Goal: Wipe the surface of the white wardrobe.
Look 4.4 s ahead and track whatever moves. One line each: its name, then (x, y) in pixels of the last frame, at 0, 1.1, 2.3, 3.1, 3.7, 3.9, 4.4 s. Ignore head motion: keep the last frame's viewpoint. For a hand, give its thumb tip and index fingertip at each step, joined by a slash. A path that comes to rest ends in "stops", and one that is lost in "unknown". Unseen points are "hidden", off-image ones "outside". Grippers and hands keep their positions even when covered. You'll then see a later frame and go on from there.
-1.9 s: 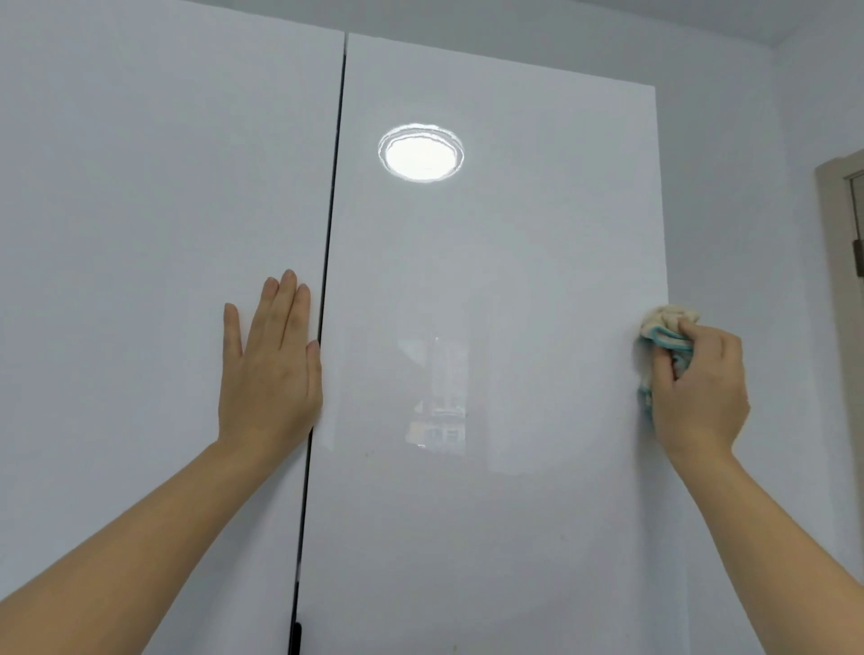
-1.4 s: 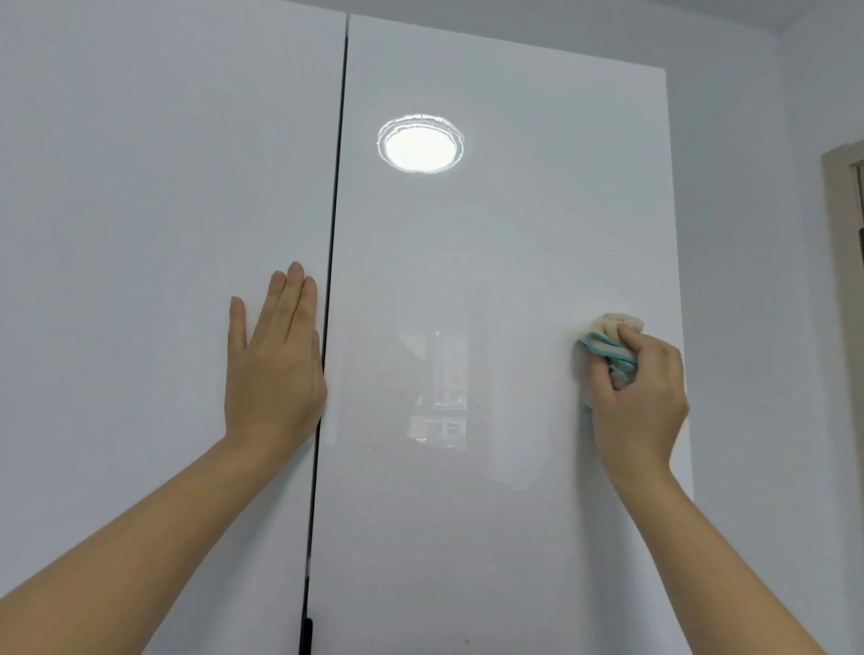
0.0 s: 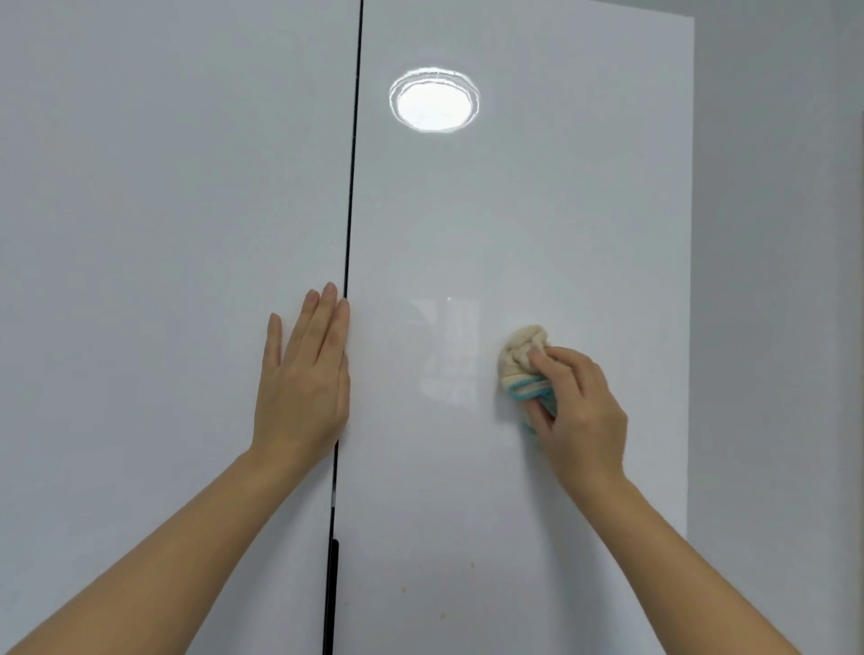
cream and teal cleaning cloth: (527, 374) (625, 404) (488, 446) (680, 472) (436, 502) (377, 510) (357, 622)
left hand: (331, 353)/(334, 301) (305, 360)/(314, 312) (304, 422)/(317, 368) (317, 436)/(318, 387) (313, 441)/(316, 387) stops
right hand: (529, 398)/(534, 353) (615, 418)/(637, 389) (497, 477)/(496, 428) (680, 492)/(703, 455) (448, 532)/(448, 479) (394, 537)/(377, 490) (376, 634)/(346, 615)

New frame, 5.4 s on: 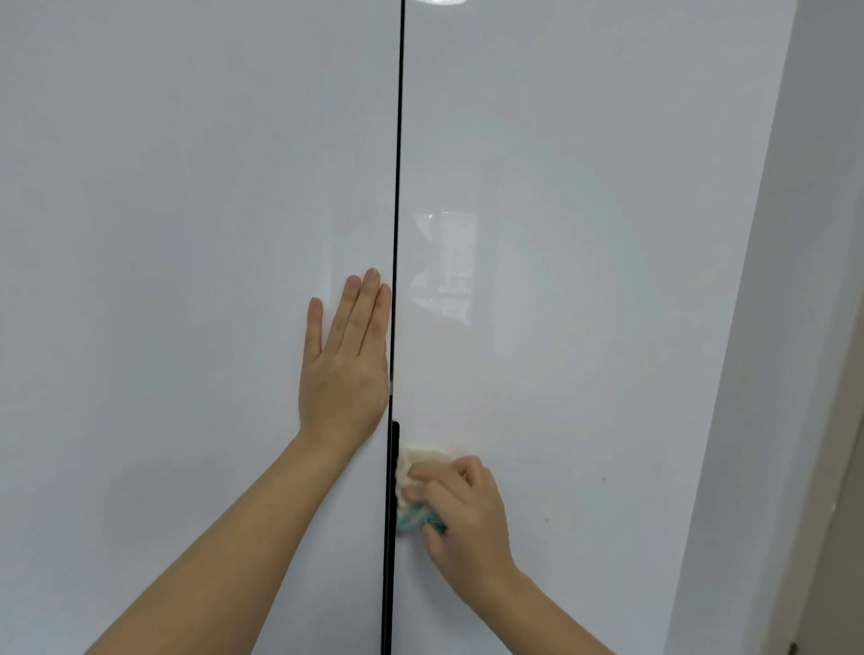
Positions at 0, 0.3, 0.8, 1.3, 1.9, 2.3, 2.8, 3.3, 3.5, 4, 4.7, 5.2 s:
cream and teal cleaning cloth: (421, 489) (438, 447) (523, 418) (696, 404) (500, 389) (485, 457) (695, 452) (419, 513) (415, 516) (416, 577) (443, 478) (484, 479)
left hand: (355, 339)/(370, 283) (369, 350)/(373, 290) (382, 349)/(377, 294) (380, 350)/(376, 295) (379, 351)/(377, 295) (388, 369)/(380, 311) (391, 402)/(367, 347) (388, 406)/(368, 347) (390, 405)/(369, 346) (373, 405)/(368, 350) (395, 521)/(369, 465) (389, 533)/(374, 497)
right hand: (434, 505)/(410, 494) (456, 467)/(439, 436) (537, 441)/(531, 401) (699, 429)/(718, 389) (506, 415)/(514, 374) (501, 482)/(490, 441) (696, 475)/(717, 438) (426, 522)/(416, 504) (425, 525)/(406, 509) (426, 568)/(406, 577) (461, 494)/(445, 469) (516, 494)/(494, 465)

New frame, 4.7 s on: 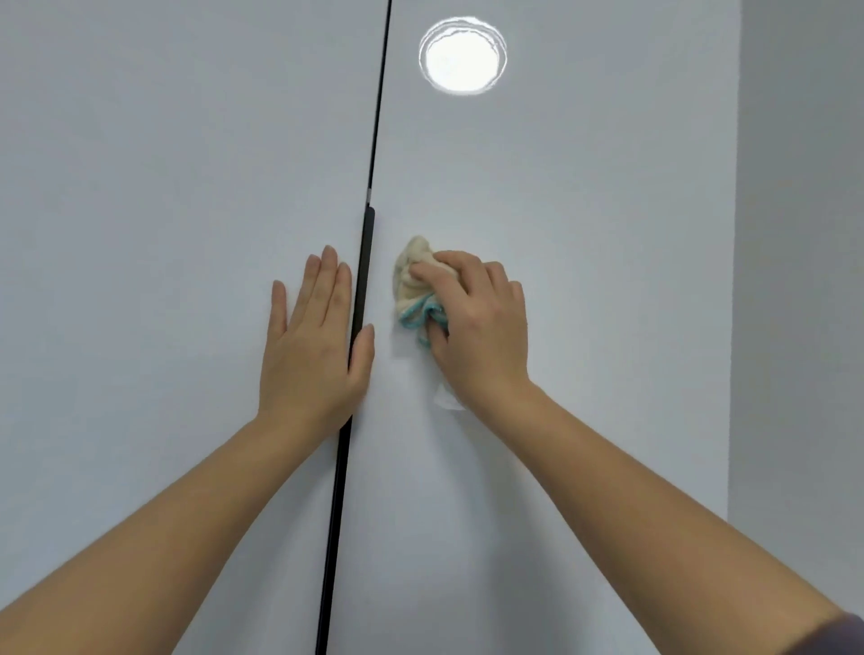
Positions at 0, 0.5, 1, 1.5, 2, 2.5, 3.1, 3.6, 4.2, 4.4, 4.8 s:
cream and teal cleaning cloth: (420, 289) (466, 292) (690, 301) (573, 324) (373, 390) (627, 390) (560, 418) (501, 458) (633, 474) (469, 432) (385, 310)
left hand: (360, 323)/(337, 263) (352, 343)/(337, 279) (351, 346)/(346, 285) (349, 350)/(350, 287) (338, 418)/(351, 344) (339, 431)/(345, 367) (341, 439)/(346, 372) (331, 469)/(337, 403) (333, 506)/(341, 440) stops
right hand: (440, 319)/(421, 273) (503, 314)/(476, 271) (717, 330)/(717, 274) (575, 348)/(585, 304) (377, 422)/(363, 380) (642, 425)/(636, 371) (545, 426)/(556, 404) (518, 492)/(503, 447) (630, 498)/(635, 468) (475, 459)/(470, 435) (410, 336)/(388, 307)

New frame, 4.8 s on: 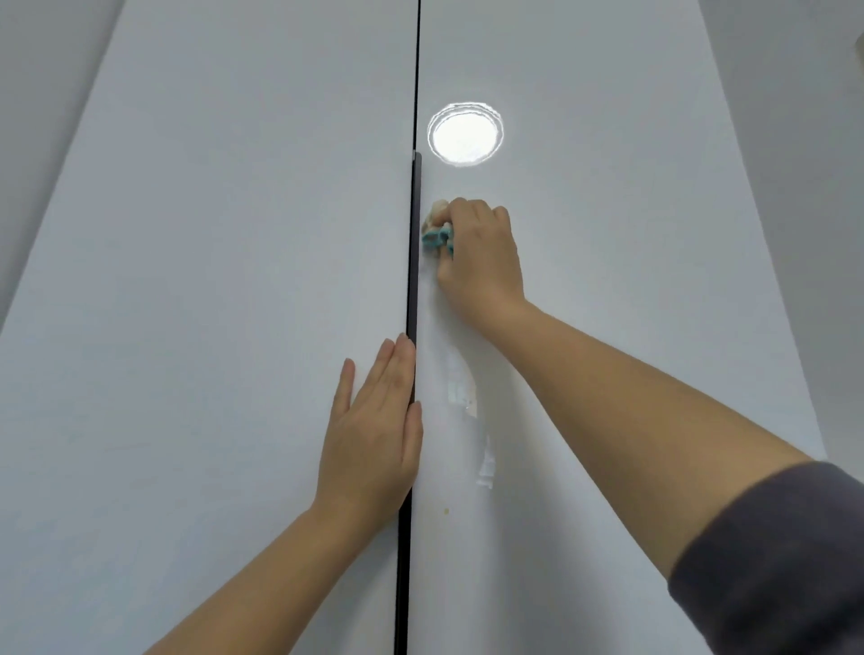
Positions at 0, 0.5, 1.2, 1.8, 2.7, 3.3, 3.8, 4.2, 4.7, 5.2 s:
cream and teal cleaning cloth: (437, 228) (431, 196) (427, 423) (429, 594) (584, 472) (728, 494) (427, 600) (431, 611) outside (701, 554)
left hand: (405, 402)/(405, 342) (403, 387)/(399, 336) (384, 420)/(395, 368) (409, 440)/(396, 384) (401, 462)/(389, 397) (406, 463)/(390, 399) (394, 473)/(394, 410) (392, 495)/(394, 429) (382, 529)/(377, 462) (405, 611)/(387, 531)
right hand: (461, 250)/(439, 226) (449, 203)/(427, 182) (447, 444)/(426, 427) (452, 610)/(419, 600) (604, 499)/(584, 463) (731, 514)/(725, 481) (455, 608)/(422, 601) (464, 603)/(448, 624) outside (697, 586)/(701, 545)

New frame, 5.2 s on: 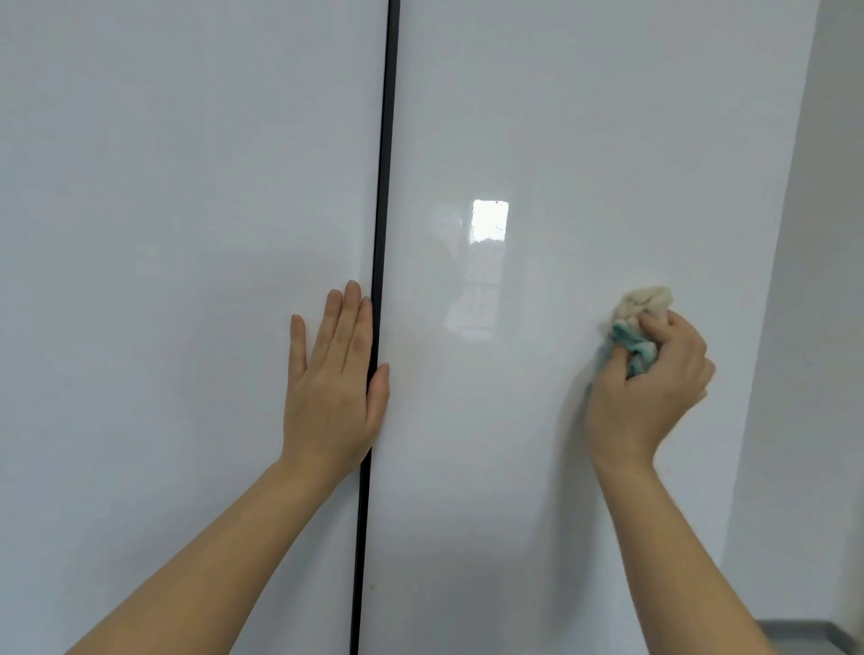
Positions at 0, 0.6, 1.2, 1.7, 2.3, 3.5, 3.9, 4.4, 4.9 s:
cream and teal cleaning cloth: (636, 328) (619, 373) (741, 318) (598, 486) (425, 273) (493, 272) (461, 645) (446, 554) (504, 272)
left hand: (376, 359)/(361, 298) (371, 357)/(356, 300) (374, 358)/(356, 300) (374, 367)/(360, 308) (360, 370)/(359, 311) (363, 375)/(359, 317) (363, 373)/(358, 316) (359, 376)/(352, 322) (360, 380)/(352, 329)
right hand: (625, 351)/(638, 322) (626, 408)/(627, 360) (742, 334)/(760, 304) (611, 509)/(599, 459) (447, 289)/(431, 265) (515, 290)/(497, 274) (499, 627)/(485, 642) (468, 539)/(481, 557) (522, 302)/(504, 283)

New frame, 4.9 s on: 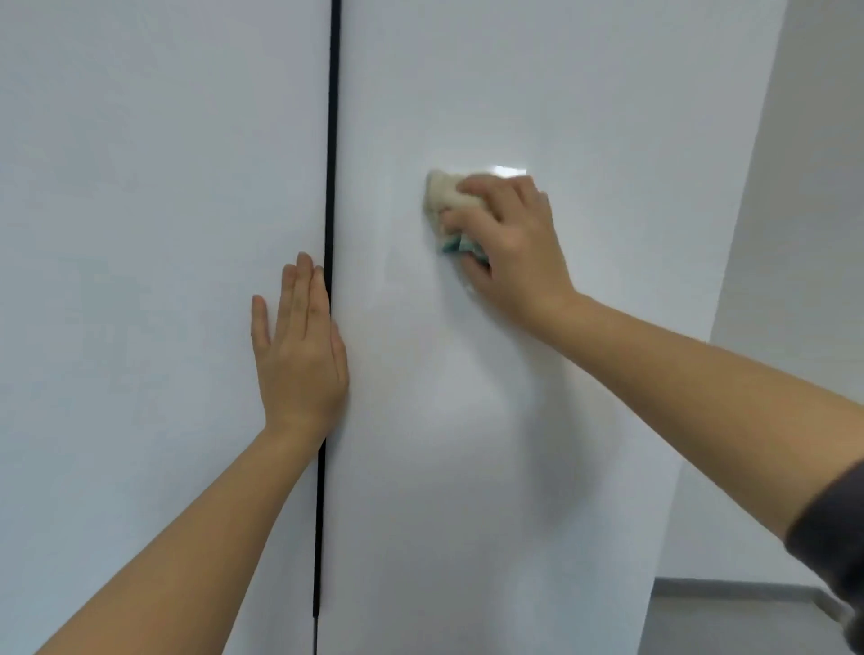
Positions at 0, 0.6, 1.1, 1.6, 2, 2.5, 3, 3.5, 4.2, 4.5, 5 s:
cream and teal cleaning cloth: (454, 212) (544, 236) (550, 379) (624, 455) (504, 295) (431, 295) (428, 253) (402, 272) (361, 569) (358, 614) (356, 650)
left hand: (317, 320)/(307, 270) (316, 322)/(303, 272) (319, 327)/(303, 277) (320, 331)/(304, 279) (321, 332)/(306, 279) (399, 310)/(384, 246) (381, 240)/(387, 245) (348, 249)/(358, 261) (321, 556)/(327, 571) (325, 610)/(329, 625) (310, 653)/outside
right hand: (472, 243)/(454, 223) (573, 249)/(545, 239) (595, 370)/(564, 381) (670, 466)/(625, 458) (535, 301)/(495, 297) (469, 321)/(437, 280) (453, 266)/(453, 249) (435, 303)/(425, 282) (381, 588)/(374, 580) (379, 635)/(372, 632) (385, 652)/outside

